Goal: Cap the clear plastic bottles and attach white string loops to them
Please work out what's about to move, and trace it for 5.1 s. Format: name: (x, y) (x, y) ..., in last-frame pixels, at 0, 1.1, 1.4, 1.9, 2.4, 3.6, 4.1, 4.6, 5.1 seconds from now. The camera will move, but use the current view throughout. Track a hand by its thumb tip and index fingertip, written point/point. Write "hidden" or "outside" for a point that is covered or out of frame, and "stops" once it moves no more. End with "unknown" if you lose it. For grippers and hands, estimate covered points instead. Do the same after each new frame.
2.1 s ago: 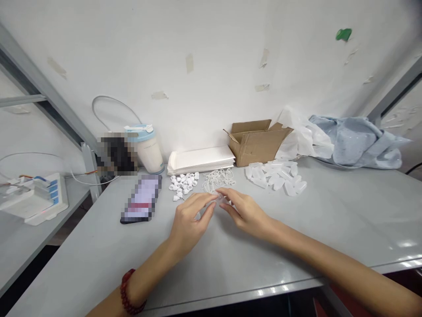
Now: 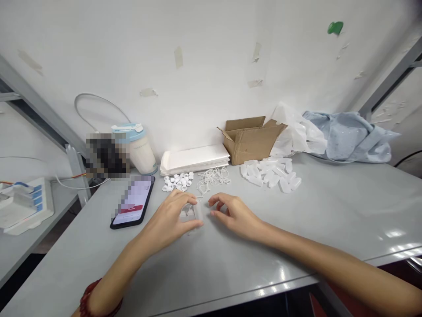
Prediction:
clear plastic bottle: (198, 214) (199, 218) (200, 223) stops
clear plastic bottle: hidden hidden hidden hidden (247, 172) (246, 172) (247, 176) (215, 207) (214, 205)
white string loop: hidden hidden hidden hidden hidden (193, 188) (192, 189) (202, 197) (205, 200)
left hand: (202, 223)/(198, 207) (205, 224)/(203, 207) (196, 201)/(202, 195) (208, 202)/(211, 196) (197, 193)/(205, 188) (189, 189)/(189, 188) (190, 193)/(190, 190) (200, 200)/(202, 199) (202, 203)/(205, 202)
right hand: (212, 213)/(208, 206) (208, 226)/(204, 215) (207, 230)/(204, 218) (207, 232)/(207, 220) (208, 231)/(206, 218) (251, 175)/(248, 173) (251, 181)/(249, 180) (215, 211)/(210, 205) (214, 210)/(210, 203)

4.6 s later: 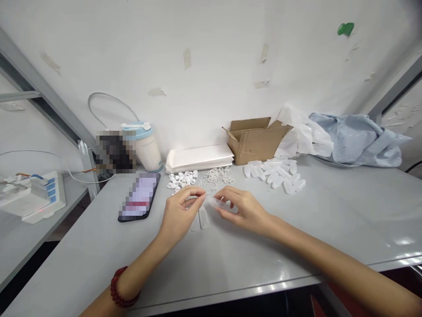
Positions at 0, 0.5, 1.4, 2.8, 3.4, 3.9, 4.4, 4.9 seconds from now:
clear plastic bottle: (220, 203) (219, 202) (219, 199) (216, 197) (218, 193) (216, 197) (215, 198) (215, 202)
left hand: (205, 197)/(206, 196) (207, 200)/(210, 199) (209, 202)/(212, 201) (206, 202)/(215, 195) (212, 207)/(218, 192) (214, 209)/(218, 194) (216, 211)/(217, 196) (218, 212)/(217, 195)
right hand: (218, 208)/(214, 202) (218, 207)/(214, 200) (218, 205)/(209, 192) (218, 203)/(210, 191) (220, 197)/(215, 188) (218, 201)/(213, 191) (217, 202)/(212, 195) (217, 203)/(212, 199)

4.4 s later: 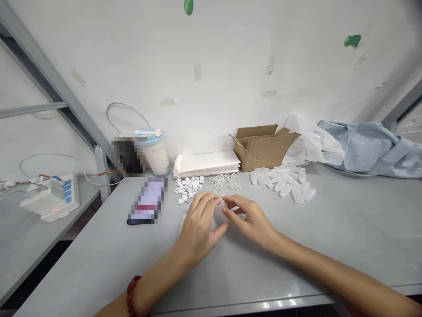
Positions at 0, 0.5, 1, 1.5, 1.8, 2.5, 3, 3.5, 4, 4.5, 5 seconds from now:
clear plastic bottle: (223, 205) (223, 209) (217, 222) stops
clear plastic bottle: hidden hidden hidden hidden hidden (252, 178) (252, 178) (252, 178) (251, 181) (227, 203) (224, 208)
white string loop: (221, 201) (221, 203) hidden hidden hidden hidden hidden (216, 210) hidden hidden hidden
left hand: (223, 218)/(224, 203) (224, 219)/(224, 201) (216, 230)/(221, 213) (215, 231)/(222, 217) (223, 232)/(223, 216) (213, 207)/(217, 196) (216, 204)/(215, 205) (213, 201)/(208, 205) (213, 204)/(208, 207) (215, 206)/(213, 208) (217, 208)/(218, 207)
right hand: (223, 208)/(218, 202) (223, 209)/(218, 205) (233, 198)/(224, 197) (229, 204)/(218, 201) (226, 207)/(220, 205) (223, 214)/(214, 208) (225, 215)/(217, 208) (259, 182)/(246, 176) (260, 186)/(245, 183) (233, 205)/(225, 198) (227, 213)/(217, 207)

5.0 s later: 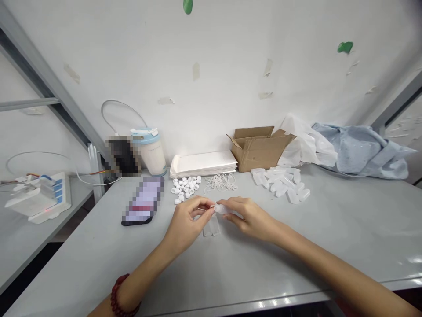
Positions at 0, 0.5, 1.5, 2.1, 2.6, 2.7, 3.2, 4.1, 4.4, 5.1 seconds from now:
clear plastic bottle: (222, 209) (220, 206) (219, 206) (217, 204) (222, 206) (223, 205) (228, 204) (224, 217) (225, 221) hidden
left hand: (214, 209)/(216, 208) (215, 208)/(218, 206) (216, 214)/(222, 197) (211, 207)/(218, 201) (216, 206)/(217, 204) (215, 206)/(216, 203) (212, 208)/(216, 199) (221, 227)/(224, 211) (220, 232)/(224, 212) (201, 199)/(203, 199)
right hand: (224, 214)/(214, 208) (226, 210)/(218, 201) (222, 214)/(217, 202) (223, 213)/(215, 200) (221, 213)/(216, 201) (221, 213)/(215, 201) (220, 211)/(219, 202) (218, 213)/(219, 213) (221, 212)/(220, 215) (241, 188)/(238, 184)

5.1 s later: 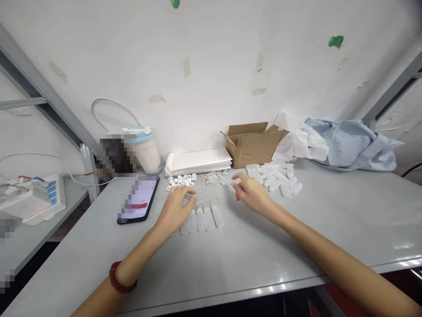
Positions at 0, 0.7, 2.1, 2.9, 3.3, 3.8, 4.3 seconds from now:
clear plastic bottle: (252, 173) (253, 173) (217, 195) (217, 194) (218, 197) (222, 200) (224, 202)
white string loop: hidden (227, 180) (208, 191) (204, 196) (205, 195) (208, 196) (217, 192)
left hand: (196, 196)/(198, 196) (221, 183)/(224, 185) (210, 190)/(208, 189) (212, 191)/(212, 192) (214, 194)/(214, 196) (218, 196)/(216, 202) (221, 204)/(220, 192)
right hand: (235, 183)/(232, 180) (257, 171)/(252, 171) (219, 200)/(222, 198) (220, 203)/(222, 200) (220, 203)/(218, 193) (218, 204)/(216, 198) (219, 193)/(216, 200)

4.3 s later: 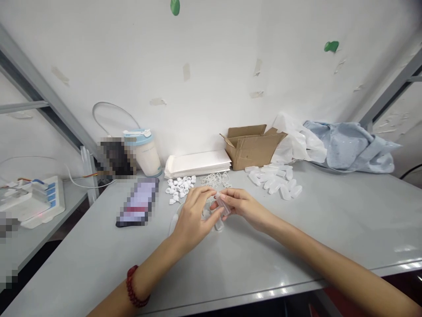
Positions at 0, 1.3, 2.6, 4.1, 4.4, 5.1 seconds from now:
clear plastic bottle: (222, 204) (219, 217) (226, 215) (221, 216) stops
clear plastic bottle: hidden hidden hidden (236, 175) (224, 187) (221, 193)
white string loop: hidden hidden hidden (196, 181) (207, 187) (215, 192)
left hand: (219, 207)/(219, 194) (222, 229)/(225, 212) (218, 211)/(214, 200) (197, 180)/(196, 182) (207, 187)/(206, 189) (215, 201)/(216, 188)
right hand: (218, 195)/(215, 202) (224, 213)/(220, 214) (230, 205)/(228, 208) (239, 176)/(237, 169) (224, 191)/(227, 186) (220, 198)/(221, 191)

